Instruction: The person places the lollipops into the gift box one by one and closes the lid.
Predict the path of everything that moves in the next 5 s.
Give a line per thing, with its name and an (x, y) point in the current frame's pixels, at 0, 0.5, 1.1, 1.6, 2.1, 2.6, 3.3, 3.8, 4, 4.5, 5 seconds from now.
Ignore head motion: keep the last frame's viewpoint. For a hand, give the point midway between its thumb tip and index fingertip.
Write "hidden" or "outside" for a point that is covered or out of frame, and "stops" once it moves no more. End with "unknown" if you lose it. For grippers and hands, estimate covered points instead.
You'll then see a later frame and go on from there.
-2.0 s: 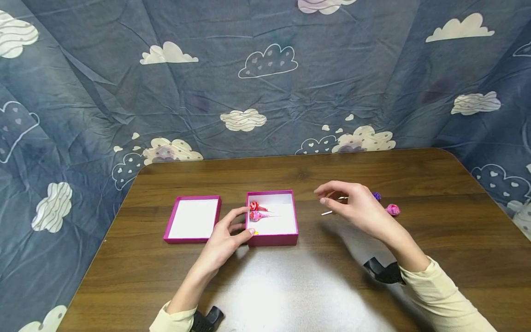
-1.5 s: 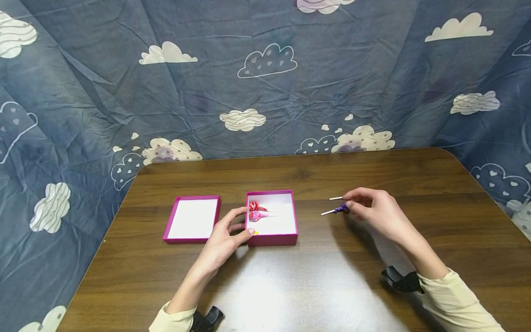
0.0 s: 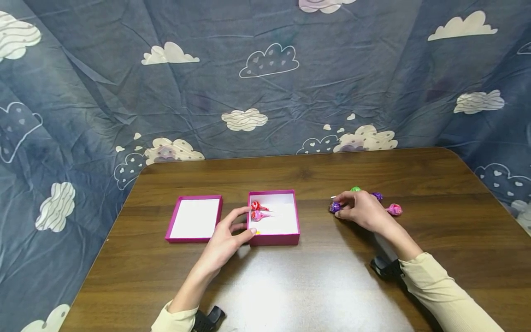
purple lollipop: (335, 207) (325, 209) (306, 204) (288, 204) (270, 207) (259, 214) (255, 221) stops
right hand: (341, 209) (330, 210) (311, 206) (294, 206) (276, 209) (270, 216) (262, 224) (265, 222) (266, 221) (274, 211) (303, 195)

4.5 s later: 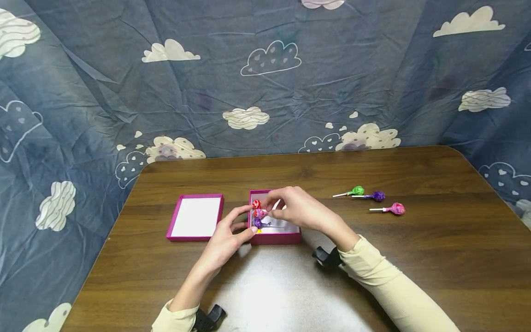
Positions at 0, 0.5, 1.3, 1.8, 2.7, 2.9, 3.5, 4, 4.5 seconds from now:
green lollipop: (357, 191) (357, 191) (357, 191) (357, 191) (344, 193) (341, 196) (337, 196) (330, 196) (318, 194)
right hand: (275, 211) (305, 194) (350, 187) (367, 186) (348, 196) (345, 198) (341, 198) (334, 199) (322, 196)

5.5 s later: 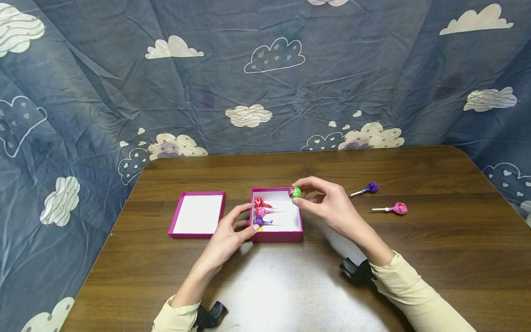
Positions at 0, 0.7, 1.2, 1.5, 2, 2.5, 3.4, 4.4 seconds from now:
green lollipop: (295, 192) (277, 194) (270, 198) (269, 199) (268, 203) (267, 205) (272, 210) (272, 210)
right hand: (300, 195) (283, 196) (278, 200) (276, 201) (275, 204) (275, 205) (279, 200) (302, 195)

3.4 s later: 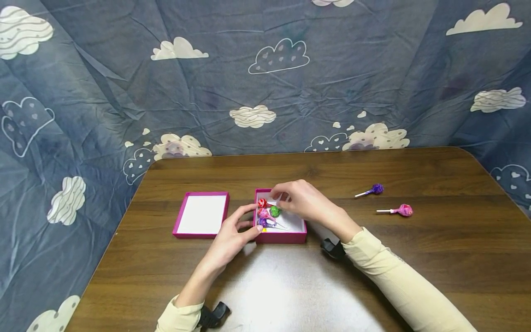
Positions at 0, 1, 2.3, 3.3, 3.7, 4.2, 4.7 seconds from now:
purple lollipop: (376, 189) (376, 189) (374, 189) (370, 188) (361, 188) (354, 194) (341, 190)
right hand: (282, 201) (306, 196) (383, 179) (371, 187) (367, 191) (356, 196) (343, 192)

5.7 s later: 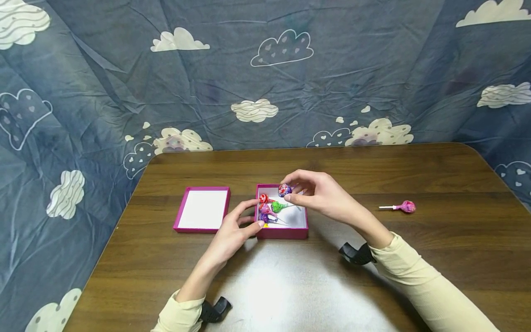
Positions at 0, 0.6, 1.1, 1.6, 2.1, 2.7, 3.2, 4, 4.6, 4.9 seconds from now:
purple lollipop: (285, 190) (272, 210) (275, 212) (274, 210) (273, 214) (274, 211) (273, 214) stops
right hand: (292, 192) (281, 210) (281, 213) (282, 212) (281, 216) (285, 211) (284, 208) (313, 190) (365, 188) (393, 187)

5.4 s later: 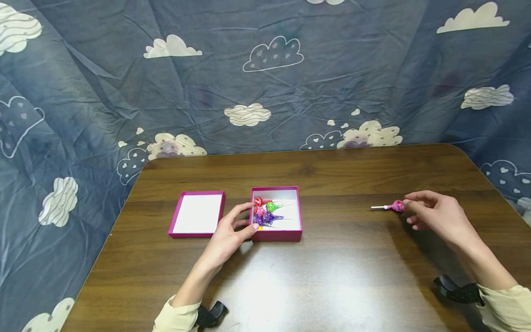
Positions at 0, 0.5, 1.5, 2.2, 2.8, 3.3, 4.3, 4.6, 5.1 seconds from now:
pink lollipop: (397, 207) (398, 206) (379, 202) (367, 199) (350, 191) (325, 193) (274, 211) (270, 221) (270, 225)
right hand: (410, 199) (406, 202) (380, 202) (367, 198) (349, 190) (328, 194) (281, 212) (277, 221) (279, 225)

